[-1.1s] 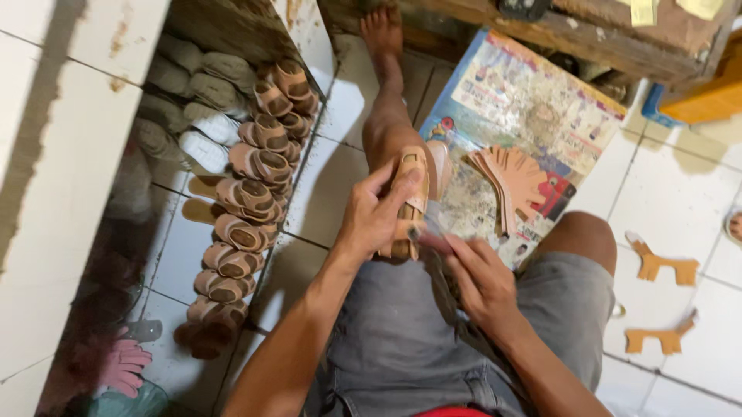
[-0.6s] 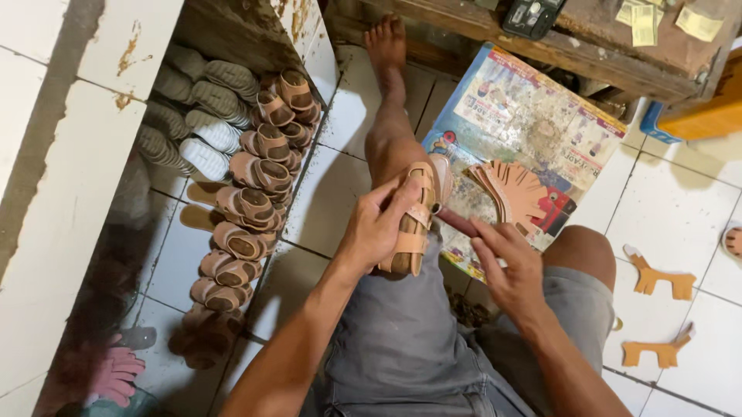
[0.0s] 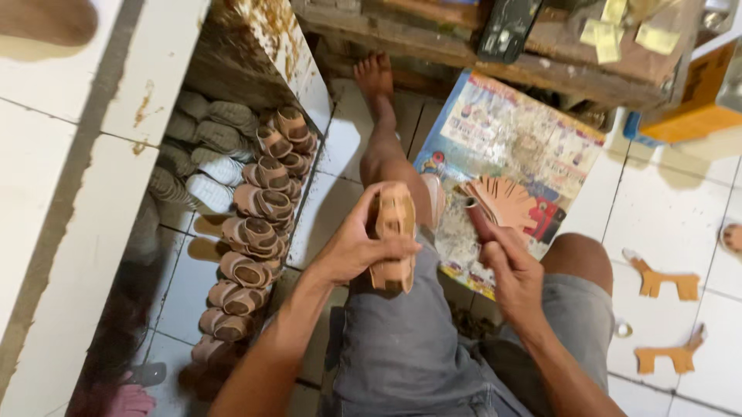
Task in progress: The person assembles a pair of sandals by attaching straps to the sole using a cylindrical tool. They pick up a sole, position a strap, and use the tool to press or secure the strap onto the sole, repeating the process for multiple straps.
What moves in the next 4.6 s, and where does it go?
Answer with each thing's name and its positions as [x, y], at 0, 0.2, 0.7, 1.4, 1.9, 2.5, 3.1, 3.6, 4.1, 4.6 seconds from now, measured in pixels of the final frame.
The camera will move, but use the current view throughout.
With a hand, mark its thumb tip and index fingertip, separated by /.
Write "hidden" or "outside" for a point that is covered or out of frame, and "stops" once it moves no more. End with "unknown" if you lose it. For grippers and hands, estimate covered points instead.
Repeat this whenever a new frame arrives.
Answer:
tan leather sandal on a shoe last: [393, 234] [401, 239] [404, 242] [403, 216] [414, 216] [400, 216] [413, 224] [412, 234] [408, 239] [413, 250]
reddish-brown cylindrical pipe tool: [482, 225] [465, 221] [441, 234] [462, 224] [454, 222] [436, 224] [451, 233] [445, 240] [464, 235] [430, 238]
left hand: [416, 245]/[404, 187] [429, 255]/[419, 200] [435, 258]/[435, 210] [425, 247]/[425, 189] [431, 245]/[441, 189] [417, 249]/[424, 197] [428, 247]/[431, 188] [427, 255]/[433, 202] [425, 256]/[429, 206] [425, 265]/[433, 212]
right hand: [485, 243]/[479, 224] [472, 240]/[470, 215] [460, 248]/[457, 224] [468, 236]/[466, 212] [461, 237]/[463, 213] [444, 231]/[442, 210] [458, 246]/[457, 224] [455, 251]/[453, 228] [467, 245]/[464, 221] [454, 257]/[452, 233]

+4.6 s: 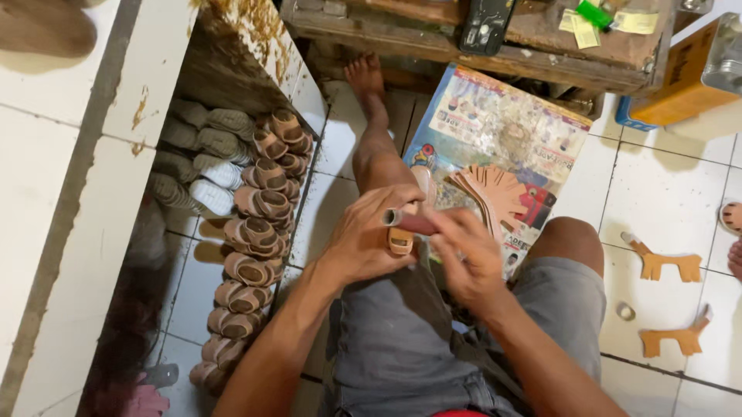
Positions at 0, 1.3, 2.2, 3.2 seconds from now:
tan leather sandal on a shoe last: [400, 235] [408, 238] [408, 239] [385, 235]
reddish-brown cylindrical pipe tool: [417, 224] [452, 273] [470, 270] [428, 236]
left hand: [414, 250]/[416, 197] [399, 199]/[410, 202] [400, 200]/[413, 204] [377, 197]/[380, 190]
right hand: [441, 241]/[438, 217] [459, 277]/[455, 254] [475, 277]/[472, 253] [443, 249]/[437, 223]

